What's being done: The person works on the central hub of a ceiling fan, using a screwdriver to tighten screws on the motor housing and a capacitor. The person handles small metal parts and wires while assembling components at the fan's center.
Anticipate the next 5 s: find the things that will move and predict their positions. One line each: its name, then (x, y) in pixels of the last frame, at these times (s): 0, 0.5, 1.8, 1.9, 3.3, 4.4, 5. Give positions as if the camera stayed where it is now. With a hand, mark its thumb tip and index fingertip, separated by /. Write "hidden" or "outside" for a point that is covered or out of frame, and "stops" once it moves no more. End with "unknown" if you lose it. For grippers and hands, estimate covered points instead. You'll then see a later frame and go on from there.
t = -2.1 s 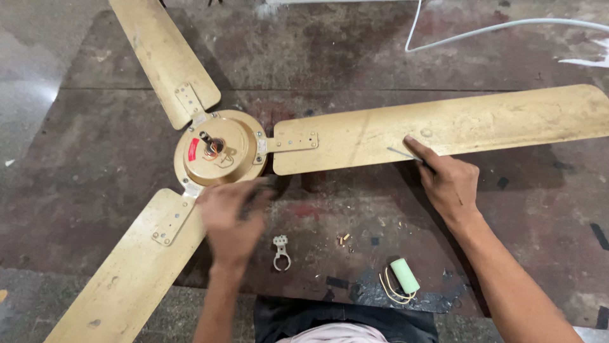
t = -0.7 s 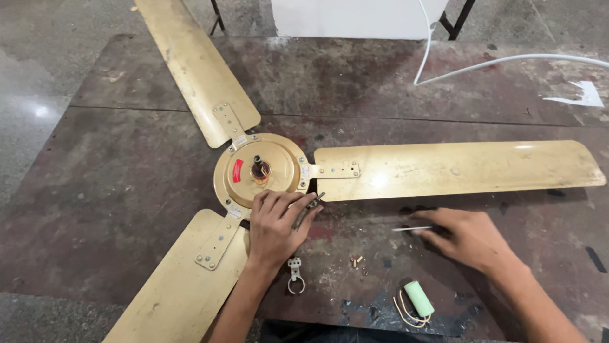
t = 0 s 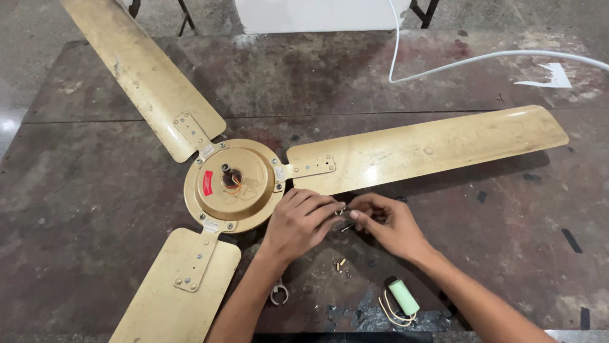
metal clamp with long bolt: (340, 209) (343, 214) stops
right hand: (354, 215)/(350, 208) (356, 217)/(352, 210) (360, 216)/(361, 196) (357, 218)/(359, 198) (360, 218)/(362, 193) (361, 215)/(352, 213) (358, 222)/(353, 214)

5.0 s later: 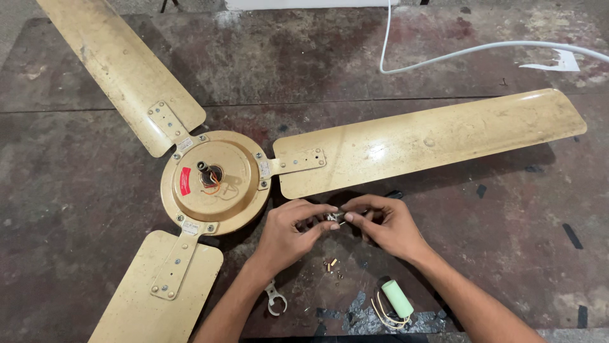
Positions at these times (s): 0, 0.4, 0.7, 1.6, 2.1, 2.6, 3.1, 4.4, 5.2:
metal clamp with long bolt: (335, 216) (332, 215) (337, 220) (282, 199) (216, 195) (192, 181) (194, 178) (196, 179) (210, 172)
small curved metal clamp half: hidden hidden (344, 221) (354, 204) (342, 226) (335, 241) (234, 173) (199, 176) (213, 169)
left hand: (337, 227)/(333, 208) (330, 224)/(331, 203) (332, 228)/(335, 210) (288, 209)/(281, 192) (223, 197)/(203, 192) (209, 186)/(173, 173) (205, 180)/(191, 178) (201, 187)/(185, 176) (215, 180)/(200, 159)
right hand: (350, 219)/(346, 210) (343, 226)/(344, 199) (339, 229)/(339, 207) (355, 215)/(355, 193) (345, 235)/(344, 215) (337, 249)/(334, 227) (240, 183)/(235, 157) (209, 182)/(194, 160) (227, 186)/(207, 157)

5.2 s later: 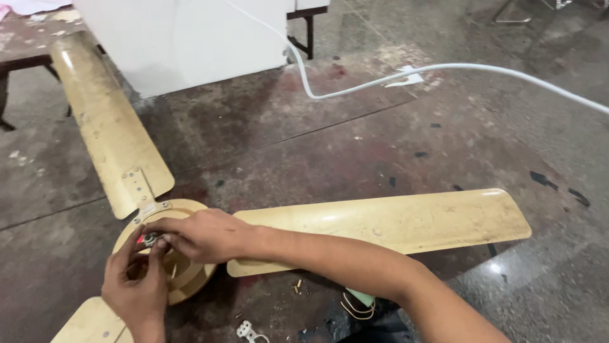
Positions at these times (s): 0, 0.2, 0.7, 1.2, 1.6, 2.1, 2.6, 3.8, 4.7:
right hand: (171, 245)/(144, 225) (167, 256)/(144, 224) (276, 297)/(274, 289) (314, 262)/(297, 254) (317, 255)/(307, 230) (301, 259)/(289, 242) (293, 265)/(284, 257) (159, 230)/(152, 222) (172, 232)/(159, 219)

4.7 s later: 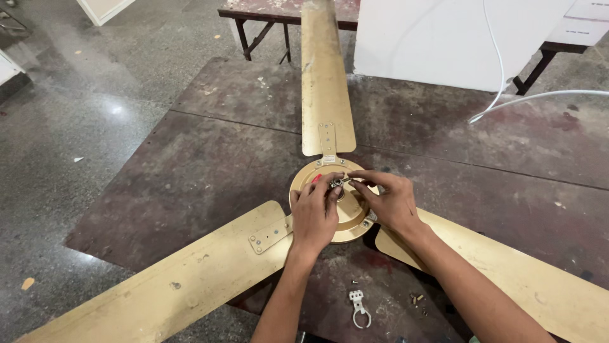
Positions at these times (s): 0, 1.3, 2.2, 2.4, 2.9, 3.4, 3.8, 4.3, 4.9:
right hand: (354, 184)/(352, 169) (351, 183)/(347, 175) (352, 185)/(347, 176) (352, 182)/(349, 172) (351, 174)/(348, 176) (375, 150)/(368, 182) (370, 157)/(368, 182) (359, 171)/(352, 177) (362, 164)/(350, 176)

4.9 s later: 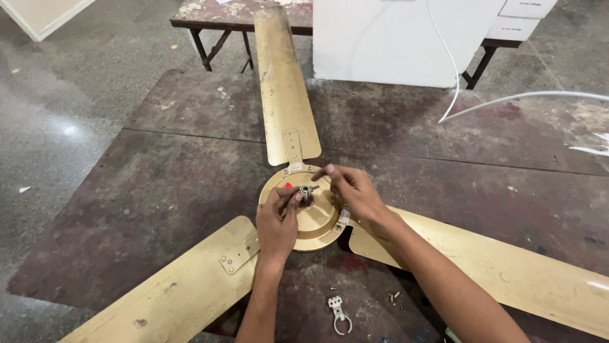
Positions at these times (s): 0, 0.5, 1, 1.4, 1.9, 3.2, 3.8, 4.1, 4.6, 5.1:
white plastic connector with capacitor ring: (339, 314) (339, 314) (339, 314) (339, 314) (339, 314) (339, 314) (339, 314) (336, 306) (336, 235) (332, 217)
left hand: (297, 193)/(297, 190) (297, 196)/(297, 191) (297, 194)/(298, 190) (296, 193)/(294, 188) (294, 195)/(293, 193) (291, 193)/(291, 186) (299, 195)/(292, 194) (305, 196)/(296, 196) (301, 202)/(296, 191) (311, 196)/(297, 184)
right hand: (324, 169)/(315, 182) (315, 191)/(315, 184) (313, 181)/(316, 192) (312, 186)/(313, 189) (312, 182)/(309, 199) (356, 234)/(366, 244) (402, 291)/(409, 284) (348, 333)/(334, 311) (348, 235)/(346, 223) (338, 213)/(342, 206)

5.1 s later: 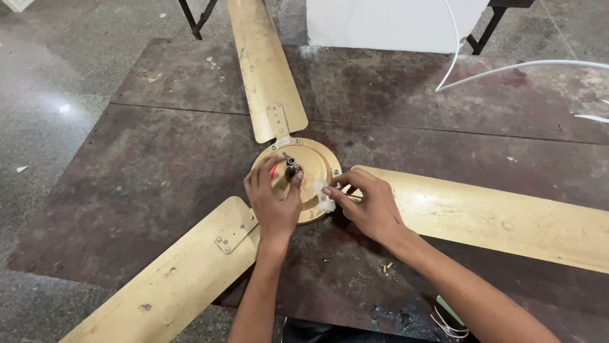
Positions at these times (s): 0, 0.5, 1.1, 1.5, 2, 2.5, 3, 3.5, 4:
white plastic connector with capacitor ring: (324, 195) (305, 198) (300, 182) (294, 181) (298, 181) (296, 175) (296, 171) (294, 168) (290, 168)
left hand: (301, 174)/(286, 162) (303, 170)/(283, 161) (304, 171)/(281, 160) (290, 184)/(278, 165) (286, 177)/(280, 163) (285, 181)/(283, 166) (290, 185)/(292, 156) (294, 180)/(292, 153) (301, 173)/(286, 152)
right hand: (328, 191)/(332, 183) (306, 192)/(307, 184) (301, 175)/(317, 180) (299, 182)/(308, 171) (305, 186)/(308, 179) (304, 180)/(308, 171) (308, 170)/(307, 159) (401, 231)/(400, 223) (427, 240)/(420, 224)

